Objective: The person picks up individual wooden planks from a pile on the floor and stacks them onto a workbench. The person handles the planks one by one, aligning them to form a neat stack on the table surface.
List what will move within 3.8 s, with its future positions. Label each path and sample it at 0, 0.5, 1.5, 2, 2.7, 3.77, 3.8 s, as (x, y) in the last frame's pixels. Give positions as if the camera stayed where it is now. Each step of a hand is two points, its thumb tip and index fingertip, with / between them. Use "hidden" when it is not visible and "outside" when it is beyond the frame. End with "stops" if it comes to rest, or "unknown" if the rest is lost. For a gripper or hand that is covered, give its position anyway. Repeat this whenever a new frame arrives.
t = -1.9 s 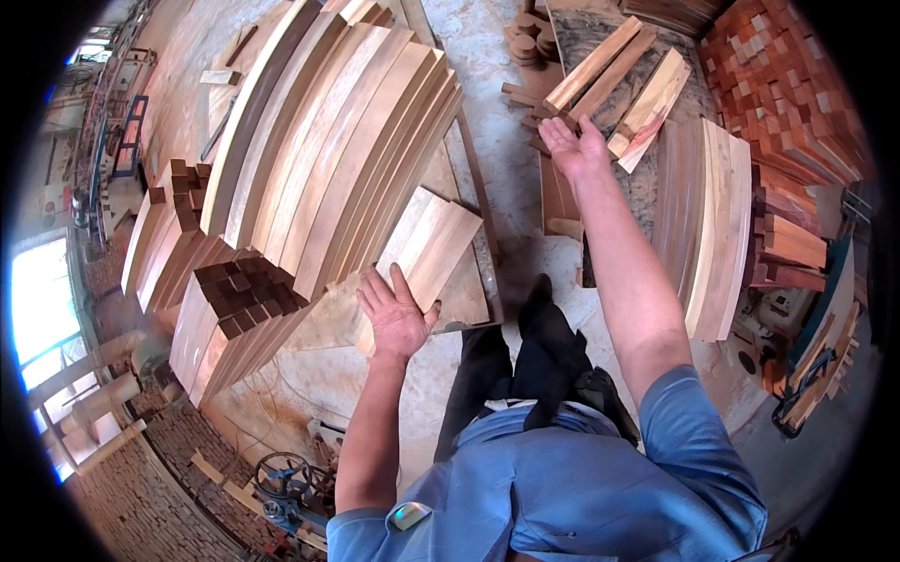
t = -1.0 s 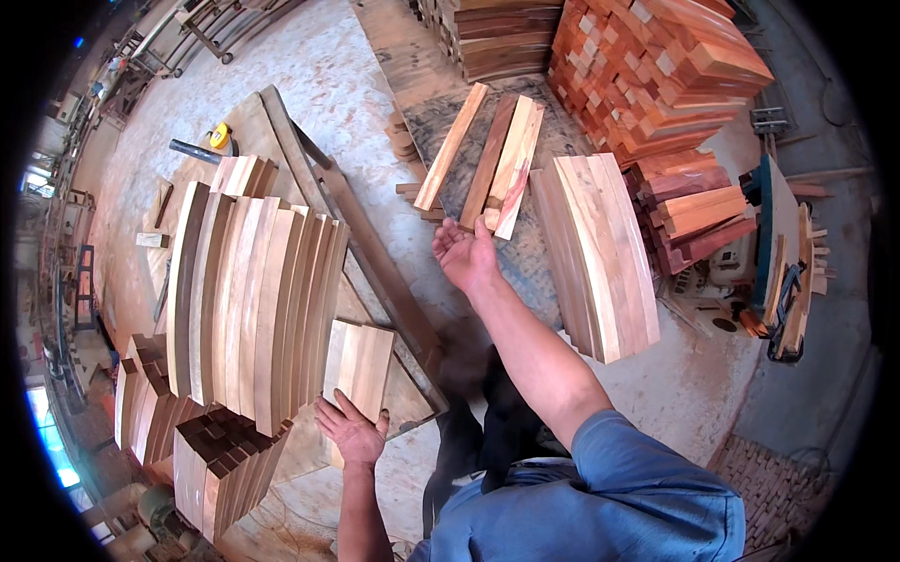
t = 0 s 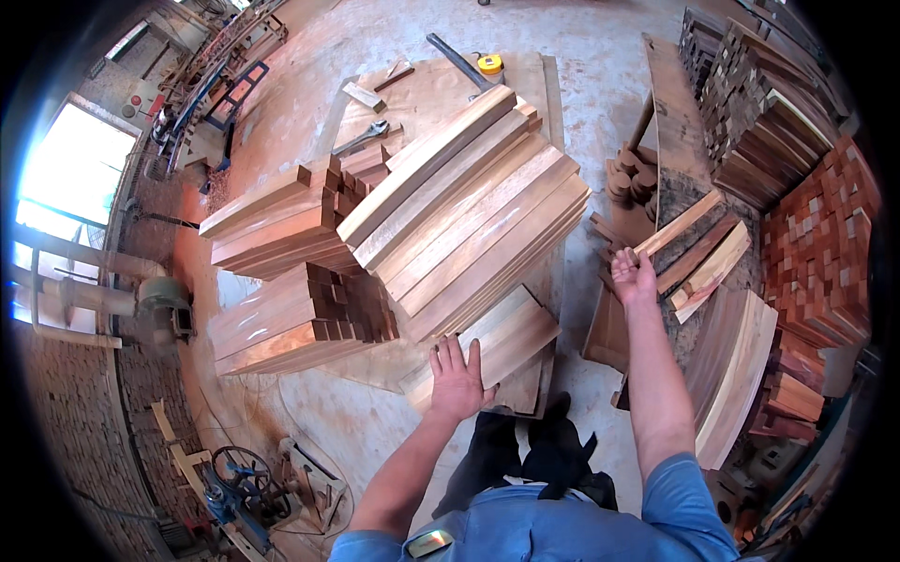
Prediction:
single pale wooden plank: (679, 225) (677, 241) (683, 254) (558, 377) (510, 390) (508, 385) (505, 384)
left hand: (495, 386)/(471, 341) (496, 385)/(472, 339) (473, 403)/(449, 361) (503, 442)/(499, 422) (452, 437)/(445, 425) (447, 410)/(421, 382) (447, 406)/(424, 377)
right hand: (644, 252)/(630, 251) (653, 269)/(637, 273) (644, 316)/(634, 309) (557, 375)/(553, 370) (562, 350)/(572, 331) (550, 369)/(557, 366) (542, 378)/(549, 372)

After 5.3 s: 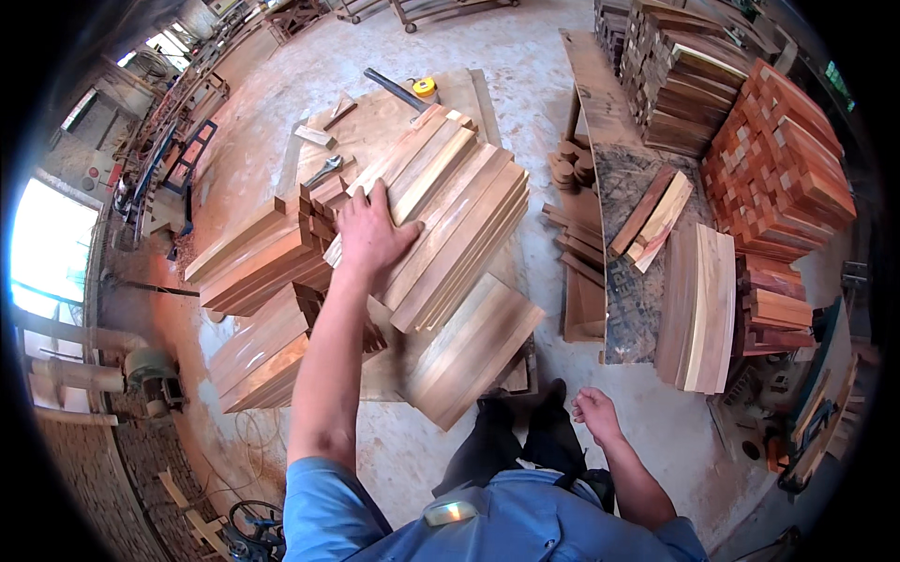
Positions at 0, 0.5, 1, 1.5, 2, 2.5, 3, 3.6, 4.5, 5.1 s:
bunch of pale wooden planks: (408, 176) (497, 264) (471, 332) (472, 333) (447, 341) stops
bunch of tan wooden planks: (453, 236) (453, 236) (453, 236) (453, 236) (453, 236) (449, 238) (442, 242) (486, 356) (494, 374) (495, 374)
left hand: (415, 227)/(378, 185) (457, 345)/(431, 285) (457, 378)/(434, 339) (457, 381)/(438, 338) (423, 360)/(386, 338) (417, 324)/(381, 292) (409, 323)/(376, 294) (448, 432)/(419, 412) (460, 443)/(444, 438) (448, 432)/(439, 427)
right hand: (578, 396)/(575, 394) (583, 394)/(579, 391) (582, 393)/(579, 391) (571, 369)/(569, 367) (527, 185)/(540, 164) (493, 157)/(508, 142) (486, 153)/(501, 145) (535, 290)/(545, 268) (540, 331)/(547, 307) (542, 313)/(536, 307)

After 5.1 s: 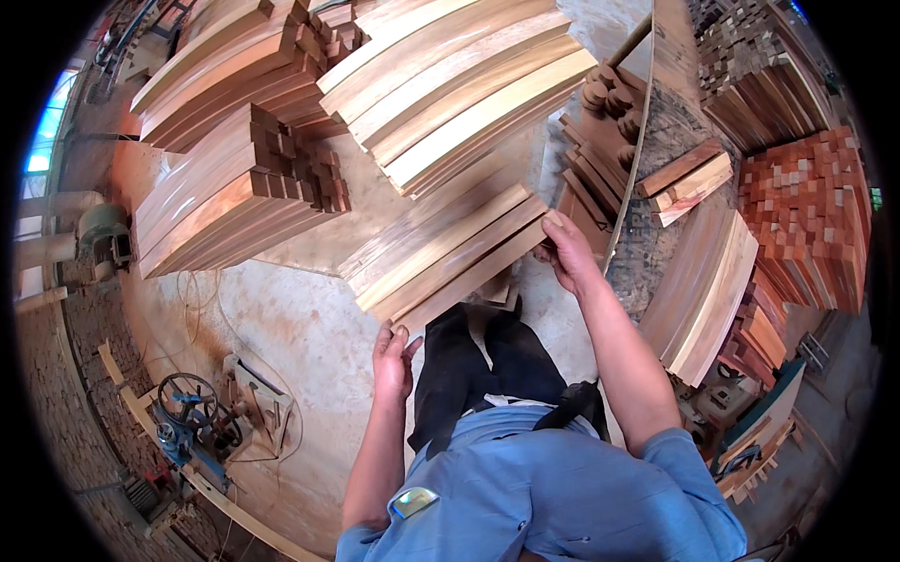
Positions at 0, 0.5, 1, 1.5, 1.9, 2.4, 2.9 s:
bunch of tan wooden planks: (468, 274) (498, 309) (456, 239) (445, 209) (446, 205) (454, 208) (460, 210)
left hand: (400, 330)/(389, 320) (446, 399)/(429, 351) (414, 305)/(390, 263) (407, 265)/(383, 221) (412, 260)/(410, 215) (417, 259)/(416, 220) (420, 262)/(409, 216)
right hand: (545, 223)/(537, 214) (577, 245)/(564, 225) (566, 235)/(553, 216) (447, 300)/(441, 295) (442, 276)/(432, 283) (436, 278)/(433, 276) (460, 281)/(454, 278)

